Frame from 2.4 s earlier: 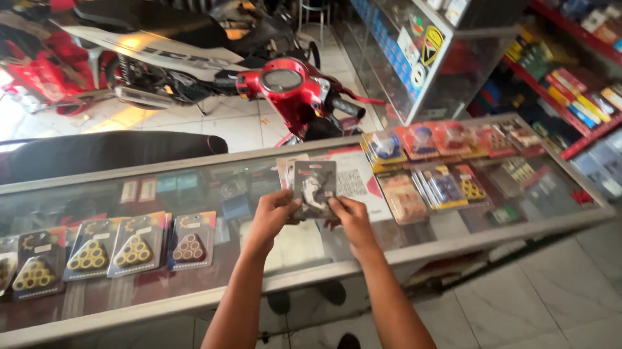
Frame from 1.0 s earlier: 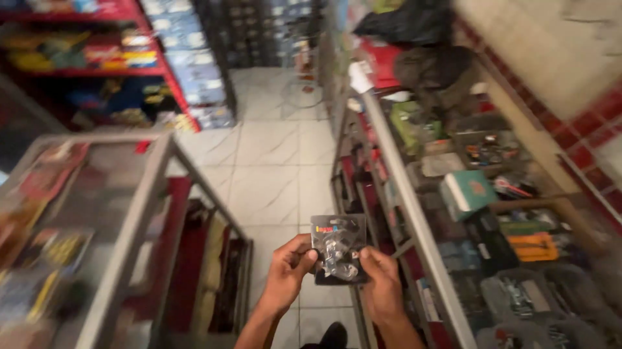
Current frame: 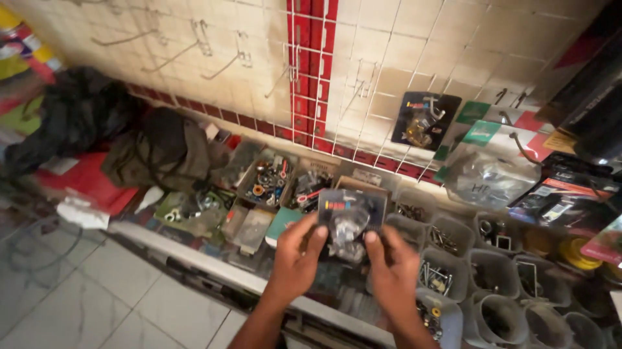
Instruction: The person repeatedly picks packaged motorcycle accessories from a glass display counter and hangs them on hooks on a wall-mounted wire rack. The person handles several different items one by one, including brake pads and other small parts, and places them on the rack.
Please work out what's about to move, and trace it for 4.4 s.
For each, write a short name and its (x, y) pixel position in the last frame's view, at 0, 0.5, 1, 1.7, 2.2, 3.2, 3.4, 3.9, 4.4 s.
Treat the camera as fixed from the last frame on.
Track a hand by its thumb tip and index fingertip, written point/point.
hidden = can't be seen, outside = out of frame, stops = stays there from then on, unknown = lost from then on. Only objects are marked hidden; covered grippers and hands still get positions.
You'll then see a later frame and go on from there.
black blister pack with silver part: (348, 225) (332, 151) (358, 109) (358, 104) (355, 95) stops
left hand: (325, 229)/(334, 221) (307, 147)/(320, 136) (335, 105)/(336, 98) (341, 103)/(336, 97) (331, 108)/(321, 92) outside outside unknown
right hand: (369, 236)/(366, 234) (353, 161)/(349, 155) (370, 120)/(374, 118) (352, 130)/(374, 96) (346, 137)/(377, 101) outside outside outside unknown

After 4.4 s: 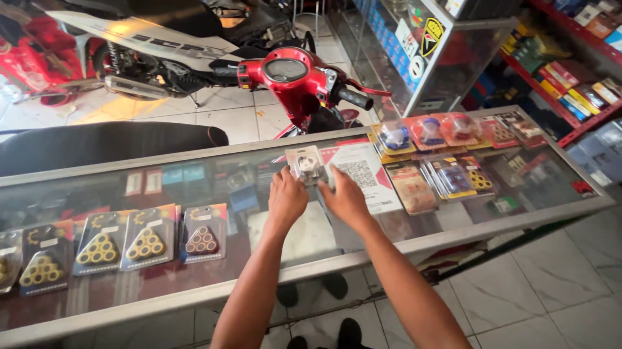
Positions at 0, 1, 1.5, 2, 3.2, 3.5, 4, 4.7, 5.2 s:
white CR7 blister pack: (307, 166) (305, 172) (338, 215) (427, 330) outside hidden hidden hidden hidden
left hand: (301, 178)/(288, 161) (293, 145)/(295, 147) (321, 201)/(327, 205) (432, 318)/(426, 326) outside unknown
right hand: (315, 180)/(329, 159) (315, 166)/(315, 160) (359, 228)/(356, 229) outside outside unknown

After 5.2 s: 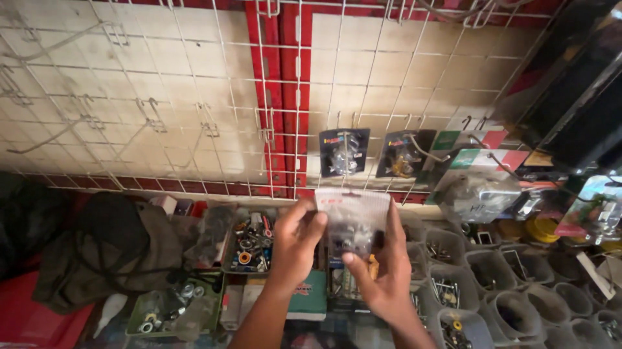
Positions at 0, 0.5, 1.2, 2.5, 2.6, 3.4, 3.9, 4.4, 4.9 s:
white CR7 blister pack: (351, 224) (345, 259) (357, 279) (356, 273) (351, 273) (354, 209) (347, 167) (340, 163) (342, 164)
left hand: (324, 214)/(330, 208) (334, 220)/(339, 213) (348, 244)/(347, 238) (331, 255)/(333, 251) (331, 255)/(335, 247) (344, 173)/(345, 166) (331, 146)/(327, 135) (320, 158)/(317, 148) (320, 161)/(317, 154)
right hand: (348, 253)/(392, 200) (341, 317)/(389, 243) (358, 324)/(391, 264) (381, 295)/(385, 276) (384, 291)/(388, 268) (348, 236)/(363, 196) (345, 184)/(364, 152) (342, 181)/(366, 153) (344, 184)/(368, 156)

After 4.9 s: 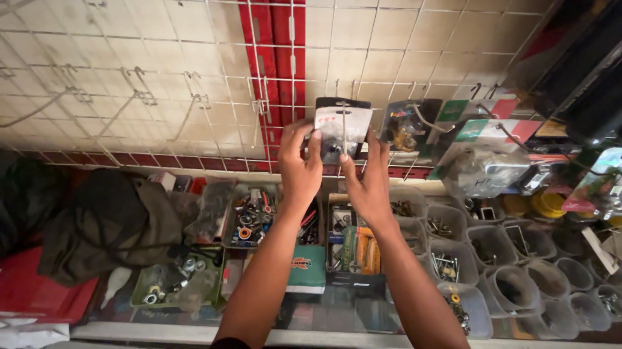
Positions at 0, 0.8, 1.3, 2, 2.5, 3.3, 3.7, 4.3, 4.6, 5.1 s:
left hand: (317, 132)/(314, 125) (284, 229)/(282, 218) outside outside unknown
right hand: (343, 156)/(369, 126) (341, 244)/(347, 224) (318, 343)/(307, 329) outside outside unknown

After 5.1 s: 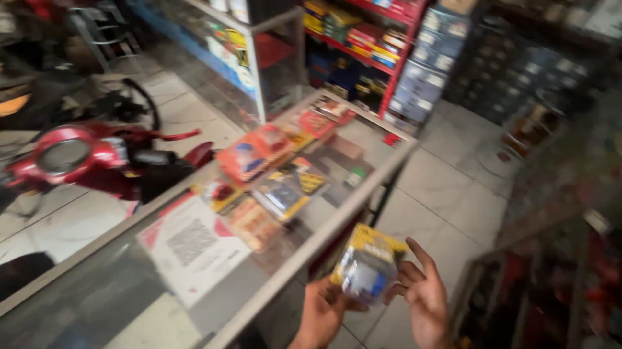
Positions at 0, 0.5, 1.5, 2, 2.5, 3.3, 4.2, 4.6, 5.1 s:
yellow ANOM pack with blue part: (367, 266) (504, 286) outside outside outside outside outside outside hidden
left hand: (353, 292)/(361, 282) (501, 311)/(496, 258) outside outside outside outside outside outside (402, 262)/(402, 260)
right hand: (408, 290)/(408, 243) (530, 324)/(550, 288) outside outside outside outside outside outside (438, 291)/(432, 275)

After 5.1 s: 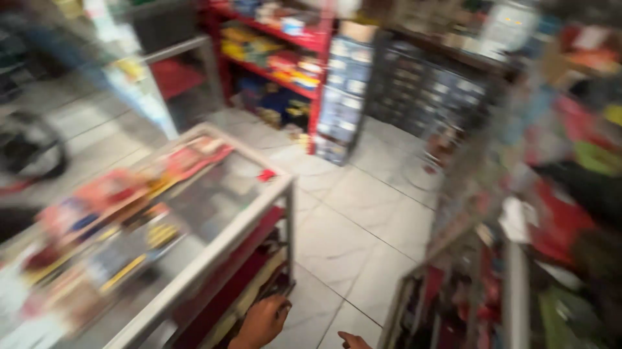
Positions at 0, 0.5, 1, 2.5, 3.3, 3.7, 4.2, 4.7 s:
yellow ANOM pack with red part: (41, 260) (41, 260) (41, 260) (63, 300) (271, 295) (389, 313) outside outside
left hand: (286, 310)/(288, 307) (155, 344)/(156, 334) outside outside/(2, 308) (232, 293)/(243, 278) (378, 321)/(382, 279) outside outside
right hand: (327, 337)/(325, 317) (220, 317)/(216, 298) outside outside (284, 307)/(284, 295) (417, 335)/(420, 320) outside outside

